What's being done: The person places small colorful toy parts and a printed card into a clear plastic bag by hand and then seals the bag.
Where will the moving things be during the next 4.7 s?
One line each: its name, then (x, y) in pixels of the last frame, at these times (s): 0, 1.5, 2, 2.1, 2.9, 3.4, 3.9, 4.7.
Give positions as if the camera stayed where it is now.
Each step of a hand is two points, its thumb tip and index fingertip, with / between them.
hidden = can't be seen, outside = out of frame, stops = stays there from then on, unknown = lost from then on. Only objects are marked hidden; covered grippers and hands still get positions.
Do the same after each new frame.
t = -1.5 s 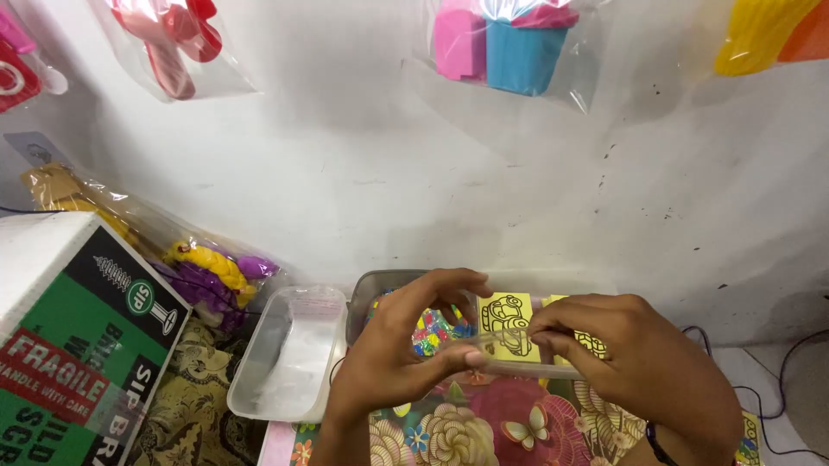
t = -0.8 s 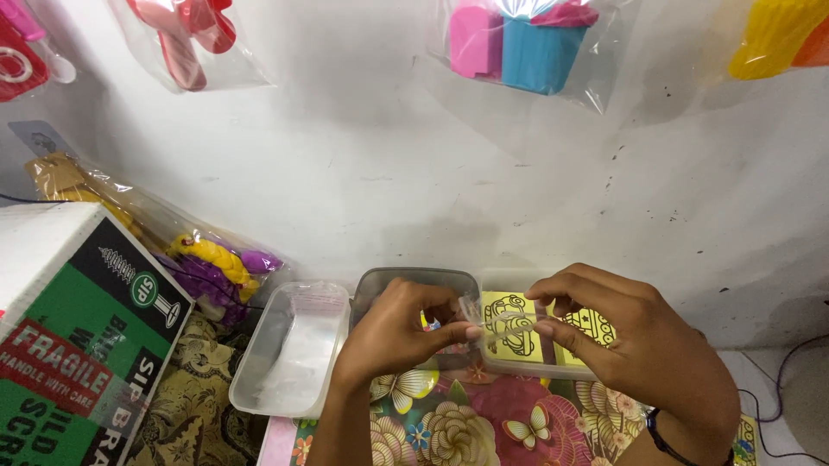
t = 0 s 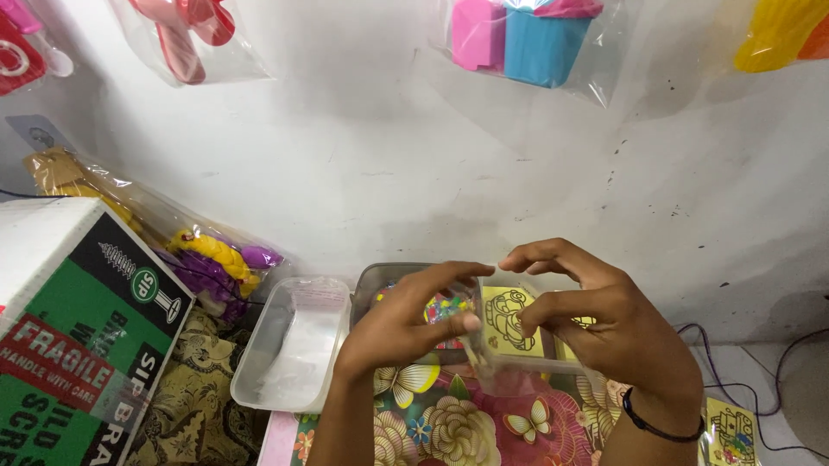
clear plastic bag: (503, 330) (482, 303) (481, 294) (479, 294) (472, 290) (466, 294) (477, 315) (521, 333)
yellow card with car drawing: (513, 321) (513, 319) (561, 269) (578, 263) (571, 251) (548, 268) (543, 290) (550, 324)
left hand: (480, 325)/(487, 273) (451, 319)/(447, 316) (451, 320)/(438, 318) (451, 318)/(439, 316) (445, 311)/(433, 310) (447, 307)/(436, 302) (458, 323)/(451, 318) (434, 300)/(467, 295)
right hand: (532, 332)/(529, 337) (509, 315)/(508, 291) (581, 252)/(572, 220) (612, 253)/(614, 211) (614, 264)/(623, 260) (588, 281)/(598, 272) (591, 304)/(620, 283) (577, 310)/(581, 318)

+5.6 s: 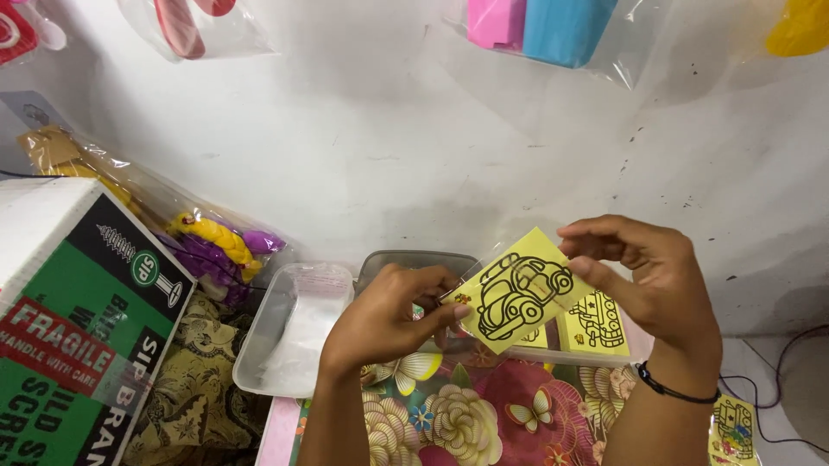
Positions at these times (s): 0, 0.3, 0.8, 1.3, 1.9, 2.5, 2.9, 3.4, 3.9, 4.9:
clear plastic bag: (505, 295) (507, 291) (506, 289) (509, 294) (507, 305) (501, 315) (497, 318) (507, 310) (513, 293) (504, 256)
yellow card with car drawing: (516, 291) (512, 289) (510, 289) (503, 303) (496, 316) (492, 335) (484, 340) (490, 329) (495, 309) (481, 276)
left hand: (468, 315)/(462, 310) (471, 309)/(458, 309) (474, 309)/(461, 308) (480, 306)/(466, 301) (482, 308)/(472, 296) (489, 314)/(479, 302) (489, 312)/(480, 301) (488, 310)/(483, 285) (465, 299)/(461, 295) (453, 265)/(454, 265)
right hand: (572, 271)/(566, 235) (561, 271)/(556, 245) (557, 275)/(560, 247) (553, 286)/(548, 262) (598, 282)/(535, 282) (541, 308)/(521, 292) (525, 322)/(516, 303) (534, 309)/(525, 290) (545, 297)/(540, 269) (603, 221)/(569, 201)

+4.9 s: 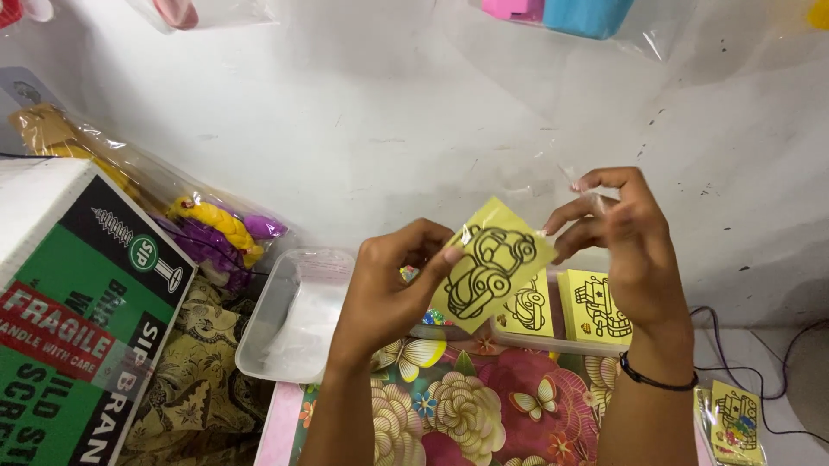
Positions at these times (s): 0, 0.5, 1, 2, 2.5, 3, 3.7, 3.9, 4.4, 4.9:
clear plastic bag: (513, 243) (492, 222) (495, 253) (499, 278) (494, 287) (499, 298) (508, 291) (508, 288) (514, 295) (513, 309)
yellow card with car drawing: (488, 264) (469, 243) (473, 273) (471, 294) (465, 299) (467, 306) (479, 302) (479, 302) (487, 306) (480, 310)
strip of small colorful packets: hidden hidden hidden (550, 260) (584, 257) (603, 279) (530, 276) (517, 271) (494, 294) (490, 285)
left hand: (460, 253)/(460, 253) (433, 232)/(439, 233) (451, 253)/(454, 256) (456, 272)/(449, 272) (456, 278)/(449, 274) (453, 281)/(448, 281) (466, 284)/(459, 280) (467, 274)/(462, 274) (475, 284)/(473, 280) (467, 295)/(476, 274)
right hand: (621, 207)/(583, 185) (514, 246)/(509, 256) (488, 261)/(483, 255) (588, 262)/(575, 238) (626, 259)/(613, 238) (647, 276)/(634, 256) (565, 274)/(559, 255) (549, 277)/(554, 258) (521, 288)/(511, 258) (522, 282)/(521, 283)

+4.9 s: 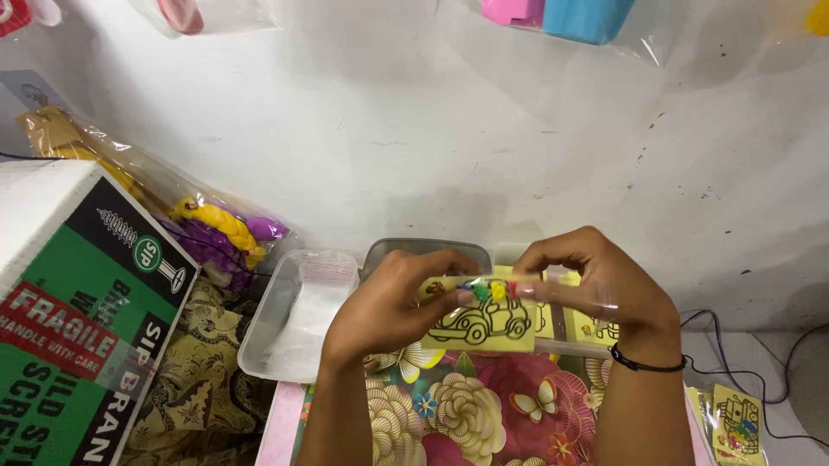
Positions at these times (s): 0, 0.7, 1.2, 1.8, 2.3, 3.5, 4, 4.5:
clear plastic bag: (512, 313) (513, 304) (514, 303) (512, 304) (511, 302) (543, 301) stops
yellow card with car drawing: (479, 315) (484, 306) (488, 305) (488, 305) (487, 302) (516, 301) stops
strip of small colorful packets: (488, 290) (478, 288) (471, 283) (463, 283) (459, 281) (487, 278) stops
left hand: (465, 299)/(474, 279) (463, 295)/(465, 272) (467, 295)/(471, 269) (465, 291)/(469, 267) (463, 291)/(466, 269) (348, 332)/(354, 345) (364, 336)/(366, 349) (368, 335)/(366, 343)
right hand: (520, 287)/(519, 288) (513, 287)/(512, 281) (510, 278)/(506, 277) (505, 282)/(507, 278) (506, 280)/(503, 274) (533, 282)/(541, 270) stops

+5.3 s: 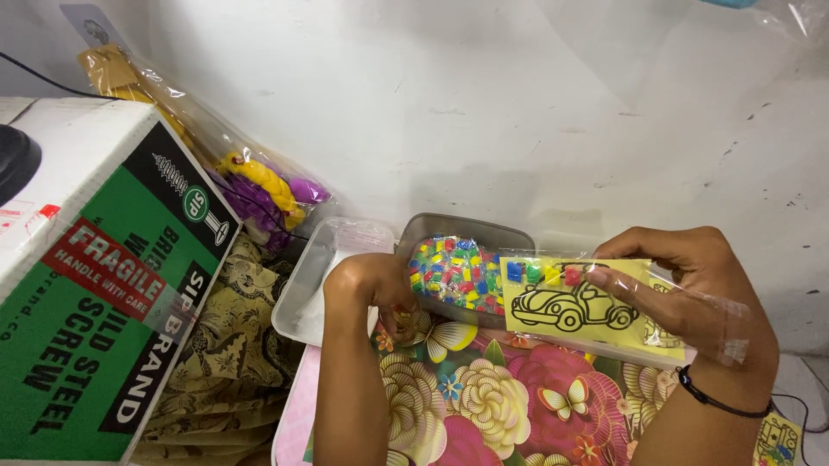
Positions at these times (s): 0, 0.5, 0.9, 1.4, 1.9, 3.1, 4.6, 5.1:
clear plastic bag: (606, 306) (604, 305) (603, 303) (603, 304) (599, 313) (570, 326) (544, 290) (552, 312)
yellow card with car drawing: (574, 302) (573, 301) (572, 300) (572, 299) (568, 312) (546, 327) (510, 293) (526, 318)
strip of small colorful packets: (543, 274) (542, 273) (541, 273) (542, 272) (535, 290) (511, 316) (478, 278) (491, 298)
left hand: (404, 311)/(400, 321) (405, 312)/(401, 322) (400, 308)/(406, 319) (382, 299)/(387, 312) (386, 298)/(391, 306) (497, 304)/(469, 310) (480, 291)/(462, 284) (495, 317)/(492, 297)
right hand: (598, 286)/(603, 273) (598, 288)/(599, 273) (596, 286)/(598, 272) (600, 285)/(600, 272) (588, 293)/(584, 286) (556, 319)/(543, 306) (666, 299)/(658, 286) (635, 326)/(624, 301)

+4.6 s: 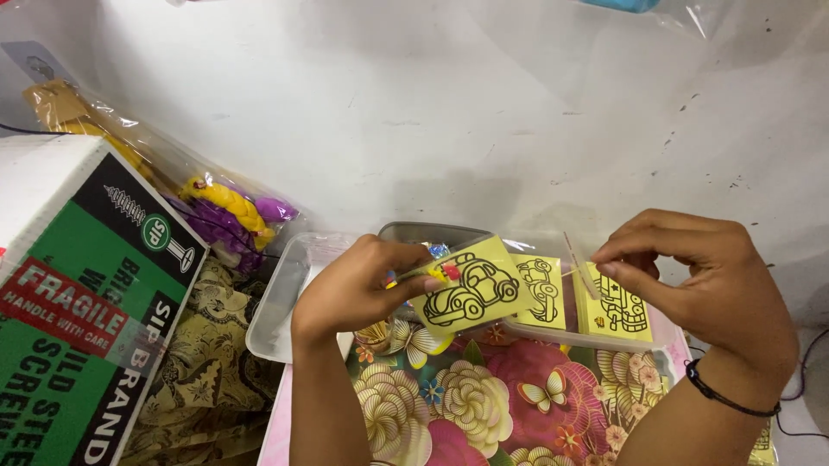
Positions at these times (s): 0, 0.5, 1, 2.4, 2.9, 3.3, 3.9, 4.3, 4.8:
clear plastic bag: (499, 280) (506, 300) (510, 340) (511, 297) (484, 222) (488, 223) (491, 244) (493, 253) (519, 261)
yellow card with car drawing: (468, 286) (483, 308) (489, 347) (503, 311) (490, 250) (493, 249) (494, 265) (493, 276) (516, 287)
strip of small colorful packets: (437, 274) (449, 293) (459, 340) (474, 316) (463, 272) (470, 276) (472, 294) (469, 301) (488, 310)
left hand: (438, 286)/(422, 282) (452, 310)/(451, 291) (436, 349)/(449, 333) (460, 332)/(472, 309) (469, 286)/(468, 263) (474, 288)/(470, 264) (475, 306)/(470, 283) (469, 313)/(473, 286) (471, 279)/(486, 248)
right hand: (610, 277)/(601, 266) (583, 305)/(570, 283) (567, 330)/(561, 321) (609, 236)/(611, 220) (549, 298)/(540, 273) (546, 290)/(548, 280) (544, 303)/(545, 296) (549, 287)/(541, 233) (565, 255)/(593, 185)

